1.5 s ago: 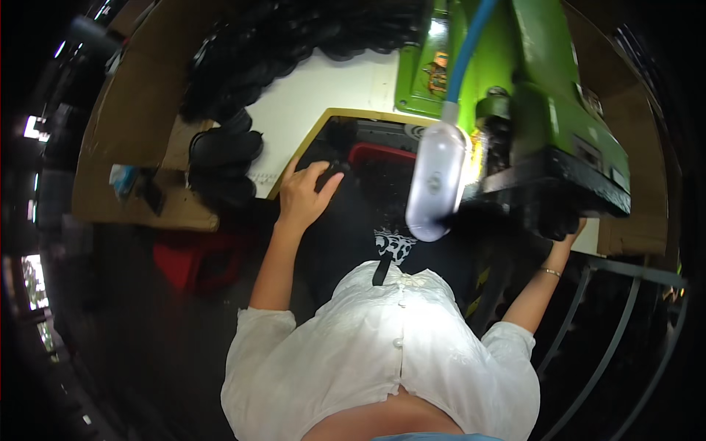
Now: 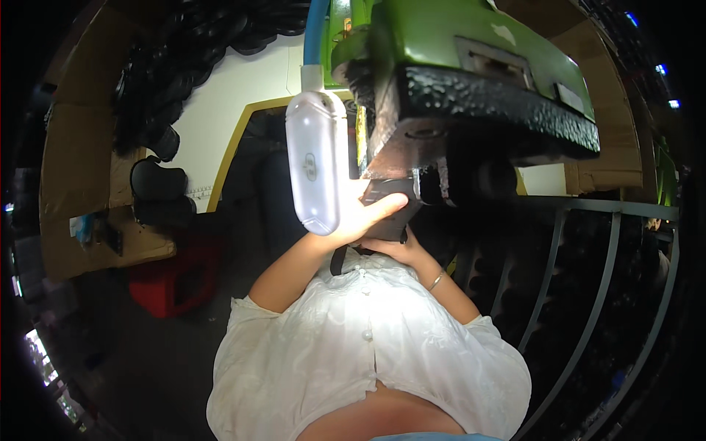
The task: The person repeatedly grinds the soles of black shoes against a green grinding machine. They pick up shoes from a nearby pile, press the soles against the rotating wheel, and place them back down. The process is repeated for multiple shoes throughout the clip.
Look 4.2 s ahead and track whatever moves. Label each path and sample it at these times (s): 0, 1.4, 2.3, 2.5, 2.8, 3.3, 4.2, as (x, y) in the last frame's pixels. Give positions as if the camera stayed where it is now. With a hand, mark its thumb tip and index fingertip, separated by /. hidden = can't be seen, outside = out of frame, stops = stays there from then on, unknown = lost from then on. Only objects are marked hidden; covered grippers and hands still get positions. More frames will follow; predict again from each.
black shoe sole: (388, 212) (420, 195) (390, 201) (492, 176) (539, 107) hidden hidden
black shoe sole: (159, 180) (159, 180) (159, 180) (159, 180) (159, 180) (158, 183) (406, 199)
left hand: (400, 205)/(393, 183) (388, 196)/(384, 182) (381, 226)/(375, 209) (349, 198)/(340, 183) (189, 181)/(160, 181) (198, 180)/(190, 168) (376, 204)/(370, 182)
right hand: (363, 248)/(360, 226) (411, 220)/(411, 185) (371, 200)/(374, 172) (434, 164)/(448, 142) (519, 116)/(530, 106) (471, 145)/(479, 145) (466, 210)/(468, 186)

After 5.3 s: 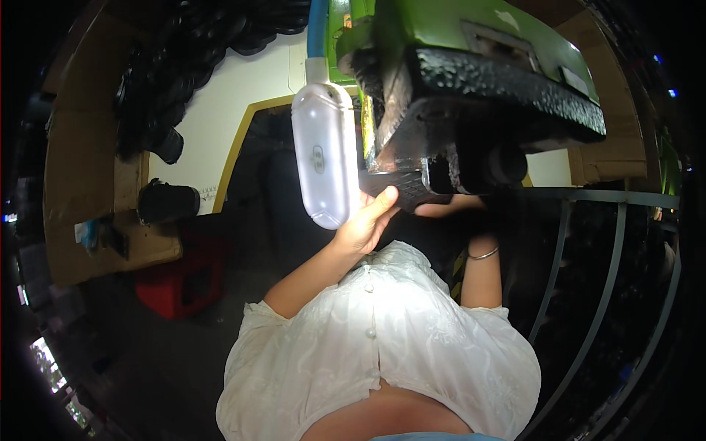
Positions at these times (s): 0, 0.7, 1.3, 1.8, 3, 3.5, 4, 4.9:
black shoe sole: (408, 191) (375, 191) (591, 136) (553, 164) stops
black shoe sole: (169, 203) (169, 203) (172, 201) (260, 175) (393, 187) (400, 186) (414, 186) (496, 162)
left hand: (392, 188)/(391, 166) (335, 212)/(332, 190) (215, 195)/(178, 198) (292, 191)/(278, 187) (327, 200)/(323, 175) (407, 198)/(400, 175) (384, 199)/(374, 178) (363, 176)/(355, 158)
right hand: (427, 210)/(426, 191) (394, 190)/(402, 161) (578, 161)/(585, 158) (454, 164)/(464, 150) (417, 197)/(424, 165) (396, 195)/(403, 166) (468, 181)/(473, 155) (473, 163)/(490, 143)

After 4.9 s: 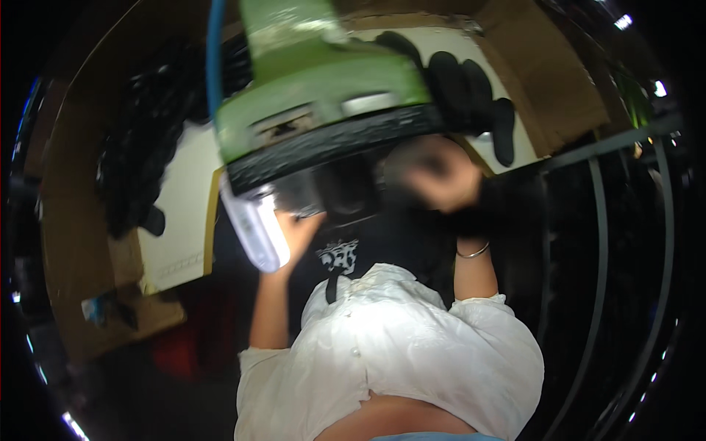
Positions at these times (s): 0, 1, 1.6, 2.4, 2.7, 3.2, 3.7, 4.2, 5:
black shoe sole: (403, 176) (516, 148) (510, 148) stops
black shoe sole: (150, 218) (147, 234) (365, 199) (348, 227) (355, 226) (359, 216) (337, 225) (367, 215) (331, 228)
left hand: (322, 214)/(312, 199) (172, 238)/(153, 234) (222, 194)/(222, 178) (353, 248)/(330, 218) (371, 220)/(361, 205) (339, 230)/(325, 208) (307, 241)/(299, 226) (355, 219)/(348, 206) (320, 250)/(316, 235)
right hand: (414, 174)/(425, 149) (478, 142)/(483, 132) (351, 211)/(353, 198) (353, 232)/(349, 226) (346, 264)/(340, 242) (426, 191)/(424, 167) (348, 218)/(344, 203) (403, 232)/(396, 221) (340, 224)/(339, 198)

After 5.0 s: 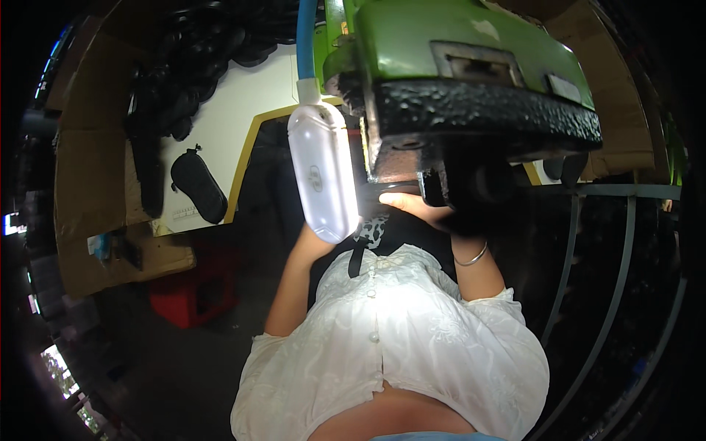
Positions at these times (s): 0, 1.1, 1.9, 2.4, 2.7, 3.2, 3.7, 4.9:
black shoe sole: (200, 186) (361, 200) (405, 208) (392, 194) (375, 196) (412, 203) (383, 192) (567, 156)
left hand: (356, 219)/(355, 202) (306, 203)/(291, 191) (405, 204)/(398, 189) (349, 198)/(335, 175) (340, 210)/(330, 198) (398, 196)/(391, 173) (335, 211)/(322, 186) (175, 186)/(145, 189)
right hand: (393, 197)/(400, 169) (398, 205)/(411, 174) (411, 243)/(411, 225) (436, 196)/(441, 166) (395, 193)/(400, 162) (423, 230)/(421, 205) (429, 196)/(427, 168) (544, 152)/(553, 143)

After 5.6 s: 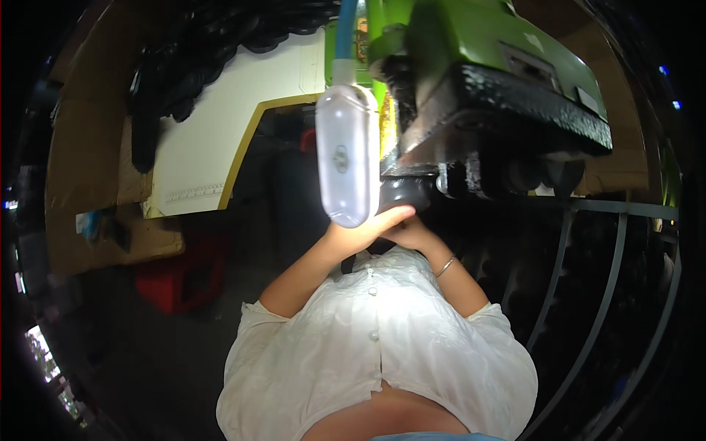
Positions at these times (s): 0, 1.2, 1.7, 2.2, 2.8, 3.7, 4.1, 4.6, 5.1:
black shoe sole: (404, 198) (391, 192) (407, 193) (400, 193) (391, 198) (566, 165) hidden hidden hidden
black shoe sole: (143, 138) (143, 138) (143, 138) (143, 138) (143, 138) (130, 124) (208, 126) (416, 199) (409, 193)
left hand: (409, 209)/(401, 190) (334, 200)/(329, 185) (407, 200)/(403, 178) (364, 197)/(356, 177) (382, 222)/(376, 205) (155, 140)/(131, 135) (210, 172)/(209, 148) (417, 225)/(414, 207) (383, 200)/(376, 187)
right hand: (372, 233)/(372, 207) (412, 194)/(421, 162) (410, 208)/(413, 195) (462, 191)/(463, 166) (393, 199)/(408, 164) (498, 162)/(498, 155) (413, 209)/(416, 186) (379, 231)/(375, 211) (479, 208)/(479, 185)

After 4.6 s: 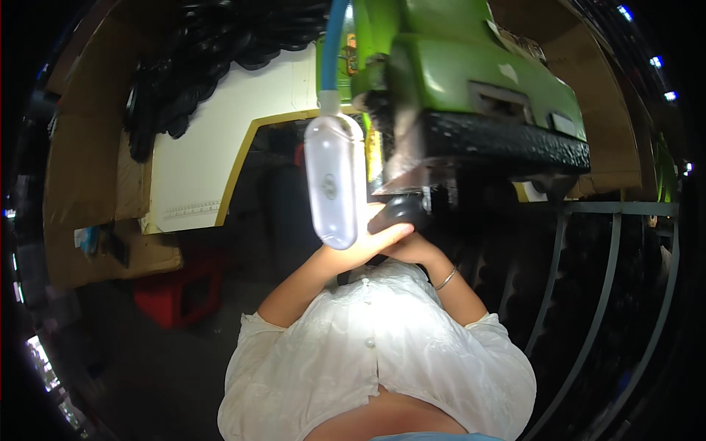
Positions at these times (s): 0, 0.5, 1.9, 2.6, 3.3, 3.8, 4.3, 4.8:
black shoe sole: (399, 215) (401, 209) (411, 214) (416, 232) (551, 173) hidden hidden hidden
black shoe sole: hidden hidden hidden hidden hidden (164, 98) (176, 149) (256, 175)
left hand: (404, 238)/(401, 221) (371, 215)/(364, 202) (358, 221)/(340, 183) (388, 265)/(387, 251) (232, 124)/(210, 104) (189, 118)/(173, 83) (206, 186)/(179, 160) (260, 199)/(244, 191)
right hand: (369, 245)/(364, 226) (466, 218)/(465, 195) (447, 214)/(449, 194) (383, 223)/(387, 178) (536, 171)/(549, 158) (520, 178)/(528, 162) (475, 169)/(482, 153) (403, 213)/(410, 189)

